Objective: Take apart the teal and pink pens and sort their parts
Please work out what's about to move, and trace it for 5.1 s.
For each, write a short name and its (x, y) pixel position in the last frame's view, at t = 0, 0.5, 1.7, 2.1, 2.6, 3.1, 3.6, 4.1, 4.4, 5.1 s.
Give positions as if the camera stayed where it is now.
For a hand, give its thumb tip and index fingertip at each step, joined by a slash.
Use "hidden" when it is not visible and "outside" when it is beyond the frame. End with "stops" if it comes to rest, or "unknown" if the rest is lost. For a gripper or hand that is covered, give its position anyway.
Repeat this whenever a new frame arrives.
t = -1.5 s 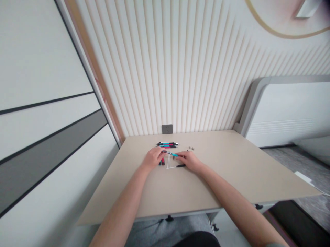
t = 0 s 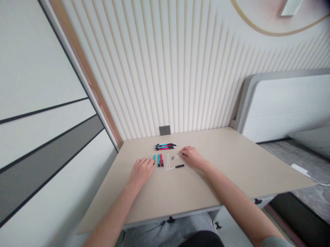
white ink refill: (171, 168) (171, 168) (171, 168) (171, 168) (171, 168) (171, 168) (167, 168) (164, 161) stops
black pen grip: (179, 166) (179, 166) (179, 166) (179, 166) (179, 166) (178, 167) (175, 164) (182, 157) stops
left hand: (153, 165)/(153, 166) (158, 168)/(157, 166) (155, 167)/(157, 166) (154, 166)/(155, 166) (155, 166)/(155, 168) (157, 167)/(158, 167) (162, 171)/(162, 172) (157, 166)/(157, 169) stops
right hand: (183, 155)/(179, 154) (179, 153)/(176, 153) (181, 157)/(180, 157) (183, 156)/(183, 157) (181, 157)/(181, 158) (178, 166)/(178, 164) (174, 167)/(172, 167) (181, 159)/(177, 159) (182, 156)/(177, 153) (179, 155)/(178, 157)

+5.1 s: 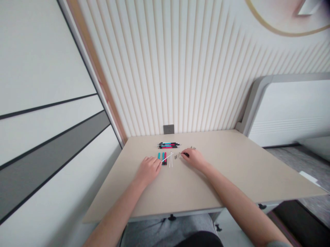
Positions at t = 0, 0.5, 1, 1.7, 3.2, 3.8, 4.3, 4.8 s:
black pen grip: (186, 154) (181, 157) (186, 153) (192, 147) (186, 157) stops
left hand: (161, 163)/(159, 166) (163, 164)/(161, 167) (169, 167)/(165, 168) (169, 169)/(170, 167) (168, 167)/(169, 163) stops
right hand: (183, 154)/(182, 156) (180, 156)/(182, 159) (179, 158)/(181, 159) (190, 148)/(189, 146) (191, 149)/(190, 149) (189, 154)/(188, 151) (186, 156)/(186, 152) (187, 155)/(189, 155)

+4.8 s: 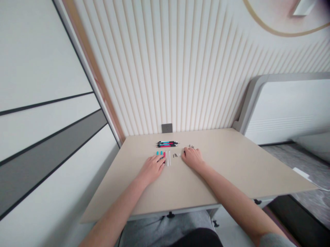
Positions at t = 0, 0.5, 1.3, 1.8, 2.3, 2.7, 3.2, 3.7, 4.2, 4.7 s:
teal pen barrel: hidden hidden hidden (166, 143) (167, 144) (163, 156) stops
black pen grip: hidden hidden hidden (172, 142) (176, 143) (174, 153) stops
left hand: (164, 164)/(168, 159) (163, 164)/(166, 160) (161, 162)/(163, 158) (155, 161)/(157, 155) (158, 162)/(159, 154) (159, 159)/(160, 155) stops
right hand: (185, 153)/(186, 153) (185, 152)/(186, 154) (181, 144)/(179, 143) (175, 142)/(174, 143) (180, 144)/(178, 144) (179, 152)/(177, 155) (180, 152)/(179, 157) (178, 154)/(176, 153) (179, 153)/(179, 158) (179, 154)/(177, 154)

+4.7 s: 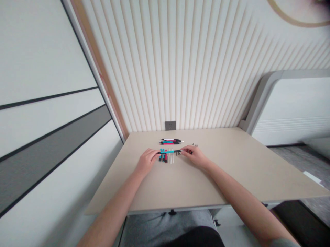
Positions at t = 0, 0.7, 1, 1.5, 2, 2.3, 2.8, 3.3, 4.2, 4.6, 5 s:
silver pen tip: hidden (182, 150) (191, 141) (198, 146) stops
right hand: (182, 152)/(180, 152) (182, 151)/(180, 148) (194, 142)/(191, 142) (202, 147)/(195, 140) (200, 147)/(194, 138) (200, 147)/(194, 139) (187, 149)/(183, 147) (179, 156)/(179, 160) (181, 153)/(182, 159) stops

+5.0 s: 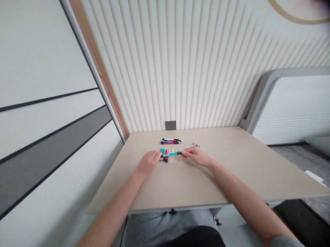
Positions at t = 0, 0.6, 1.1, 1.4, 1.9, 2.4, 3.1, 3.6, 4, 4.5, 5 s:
teal pen barrel: (169, 155) (167, 153) (168, 154) (169, 155) (170, 156) (170, 156) (164, 149) (164, 148) (170, 156) (170, 162) (171, 158)
black pen grip: (179, 153) (178, 152) (179, 153) (181, 154) (179, 155) (180, 154) (187, 150) (187, 159) (187, 167) stops
white ink refill: hidden hidden hidden hidden hidden hidden (178, 148) (175, 164) (176, 171) stops
left hand: (162, 158)/(162, 158) (161, 156)/(161, 156) (161, 157)/(162, 157) (161, 157)/(162, 157) (162, 157)/(162, 157) (162, 157)/(162, 157) (157, 153)/(159, 153) (158, 153)/(159, 152) (163, 159)/(164, 158) (165, 162)/(164, 162) (163, 159)/(163, 159)
right hand: (183, 152)/(183, 160) (182, 153)/(179, 152) (180, 156)/(180, 153) (179, 156)/(178, 152) (179, 156)/(180, 160) (179, 156)/(177, 157) (185, 151)/(184, 153) (184, 163)/(183, 165) (181, 160)/(177, 154) (177, 166)/(178, 169) (177, 160)/(175, 161)

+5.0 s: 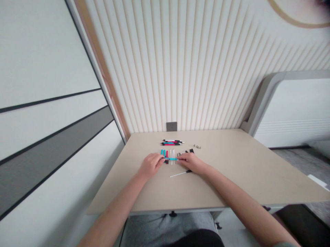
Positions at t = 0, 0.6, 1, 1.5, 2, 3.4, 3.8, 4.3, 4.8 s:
teal pen barrel: (171, 159) (160, 147) (157, 147) (156, 148) (155, 149) (157, 153) (159, 151) stops
black pen grip: (189, 171) (189, 171) (189, 171) (189, 171) (189, 171) (186, 168) (183, 167) (179, 162) (184, 154)
white ink refill: (178, 174) (178, 174) (178, 174) (178, 174) (178, 174) (176, 172) (175, 170) (172, 163) (168, 153)
left hand: (164, 160)/(164, 160) (155, 152)/(156, 149) (153, 151)/(154, 149) (153, 151)/(153, 150) (153, 152)/(153, 150) (158, 158)/(159, 156) (161, 158)/(163, 156) (166, 163)/(167, 165) (163, 160)/(167, 157)
right hand: (178, 161)/(176, 163) (184, 152)/(182, 150) (187, 150)/(186, 151) (187, 154)/(185, 155) (187, 154)/(184, 155) (182, 174)/(181, 170) (181, 167)/(182, 169) (178, 162)/(177, 164) (184, 155)/(182, 158)

